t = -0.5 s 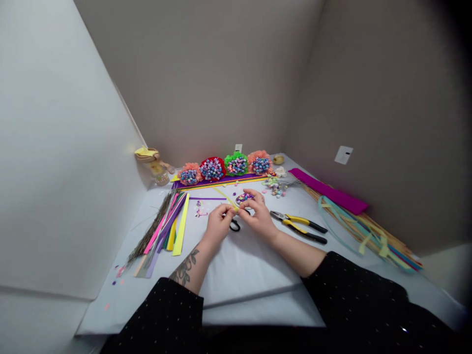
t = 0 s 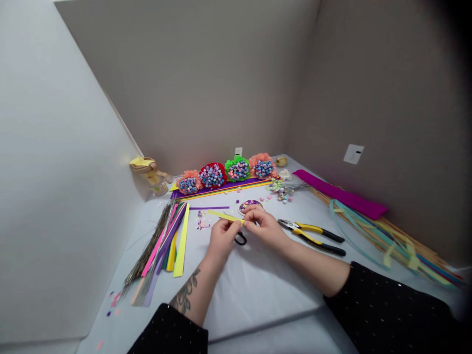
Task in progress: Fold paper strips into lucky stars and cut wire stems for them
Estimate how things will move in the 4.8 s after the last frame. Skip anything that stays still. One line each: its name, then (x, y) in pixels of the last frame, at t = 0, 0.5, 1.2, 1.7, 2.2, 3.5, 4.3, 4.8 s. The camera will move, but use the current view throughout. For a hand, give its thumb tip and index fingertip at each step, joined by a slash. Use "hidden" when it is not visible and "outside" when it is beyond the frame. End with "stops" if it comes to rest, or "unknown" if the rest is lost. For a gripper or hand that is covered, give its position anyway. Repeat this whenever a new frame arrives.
yellow paper strip being folded into a star: (235, 219) (233, 220) (236, 220) (246, 229) (242, 224) (242, 223) (239, 220) (238, 219)

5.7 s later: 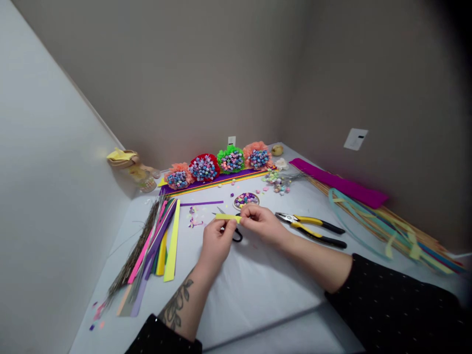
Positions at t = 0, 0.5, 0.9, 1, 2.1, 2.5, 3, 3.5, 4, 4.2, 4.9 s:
yellow paper strip being folded into a star: (233, 218) (234, 220) (234, 221) (235, 221) (233, 222) (233, 221) (234, 222) (240, 225) (237, 223) (236, 223) (237, 219)
left hand: (235, 221)/(237, 228) (238, 223)/(238, 216) (239, 223)/(238, 218) (239, 223)/(238, 218) (238, 223)/(237, 218) (237, 222)/(235, 218) (237, 222)/(230, 213) (235, 220)/(228, 218) (237, 226)/(244, 218) (236, 224)/(242, 220) (235, 221)/(236, 224)
right hand: (240, 220)/(246, 224) (244, 225)/(248, 228) (245, 227)/(247, 229) (244, 227)/(248, 229) (241, 220)/(245, 224) (240, 220)/(244, 223) (243, 219)/(247, 223) (240, 220)/(242, 226) (238, 223)/(243, 227) (237, 225)/(243, 227) (240, 218)/(244, 212)

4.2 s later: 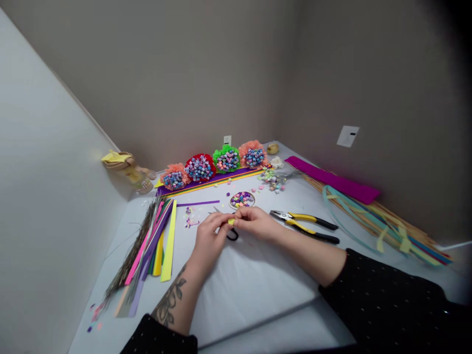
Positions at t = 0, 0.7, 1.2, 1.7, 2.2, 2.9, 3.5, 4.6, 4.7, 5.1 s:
left hand: (231, 223)/(236, 219) (230, 220)/(231, 223) (230, 220)/(232, 223) (233, 220)/(231, 224) (230, 218)/(228, 225) (233, 220)/(233, 220) (233, 221)/(234, 216) (228, 219)/(227, 217) (227, 219)/(229, 214) (228, 220)/(230, 221)
right hand: (231, 224)/(238, 226) (235, 217)/(238, 211) (237, 218)/(239, 220) (236, 219)/(237, 222) (235, 220)/(230, 218) (234, 219)/(239, 222) (236, 222)/(240, 224) (230, 223)/(236, 225) stops

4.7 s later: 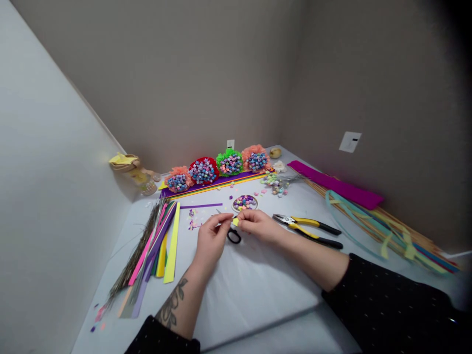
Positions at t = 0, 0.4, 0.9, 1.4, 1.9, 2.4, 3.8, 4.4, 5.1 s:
yellow paper strip being folded into a star: (235, 222) (235, 224) (236, 223) (237, 221) (237, 224) (236, 222) (236, 225) (216, 214) (225, 220)
black-handled scissors: (232, 227) (232, 227) (232, 227) (232, 227) (232, 227) (232, 227) (232, 227) (232, 227) (221, 217)
left hand: (231, 222)/(233, 217) (232, 223)/(233, 224) (237, 224)/(237, 226) (233, 222)/(233, 227) (236, 224)/(234, 230) (235, 223)/(234, 229) (234, 225)/(235, 229) (214, 216)/(215, 220) (226, 220)/(228, 226)
right hand: (235, 226)/(241, 228) (241, 226)/(238, 227) (239, 221)/(241, 226) (240, 218)/(240, 226) (238, 225)/(241, 227) (238, 222)/(240, 226) (239, 224)/(241, 229) (242, 219)/(242, 218) (231, 231)/(228, 216)

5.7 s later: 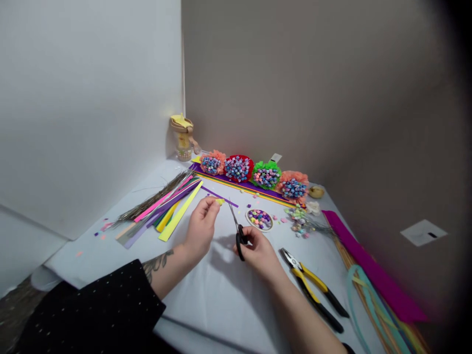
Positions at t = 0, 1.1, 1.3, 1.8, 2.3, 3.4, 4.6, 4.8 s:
yellow paper strip being folded into a star: (221, 202) (223, 203) (223, 203) (223, 204) (236, 220) (249, 237) (245, 234) (247, 233)
left hand: (218, 203)/(219, 204) (219, 203)/(220, 207) (219, 204)/(221, 206) (221, 203)/(221, 206) (240, 225)/(234, 227) (249, 240)/(249, 245) (243, 236)/(239, 240) (243, 235)/(238, 238)
right hand: (230, 247)/(241, 239) (229, 247)/(236, 244) (233, 247)/(234, 246) (238, 244)/(240, 243) (238, 243)/(239, 240) (251, 232)/(251, 236) (250, 236)/(251, 239) (254, 231)/(252, 230)

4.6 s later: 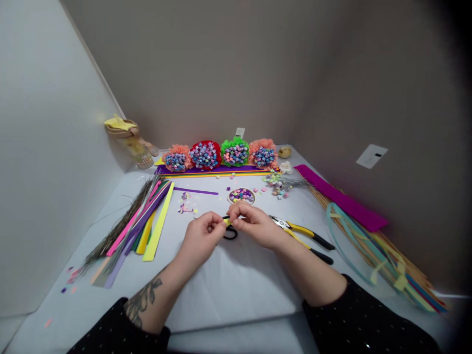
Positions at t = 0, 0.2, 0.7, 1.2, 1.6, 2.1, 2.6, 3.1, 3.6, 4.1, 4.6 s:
left hand: (226, 224)/(223, 230) (226, 223)/(222, 229) (223, 225)/(227, 226) (223, 223)/(222, 229) (225, 222)/(223, 230) (227, 224)/(224, 231) (227, 223)/(224, 230) (226, 223)/(224, 231) (224, 222)/(227, 215) (225, 223)/(233, 219) (224, 224)/(231, 220)

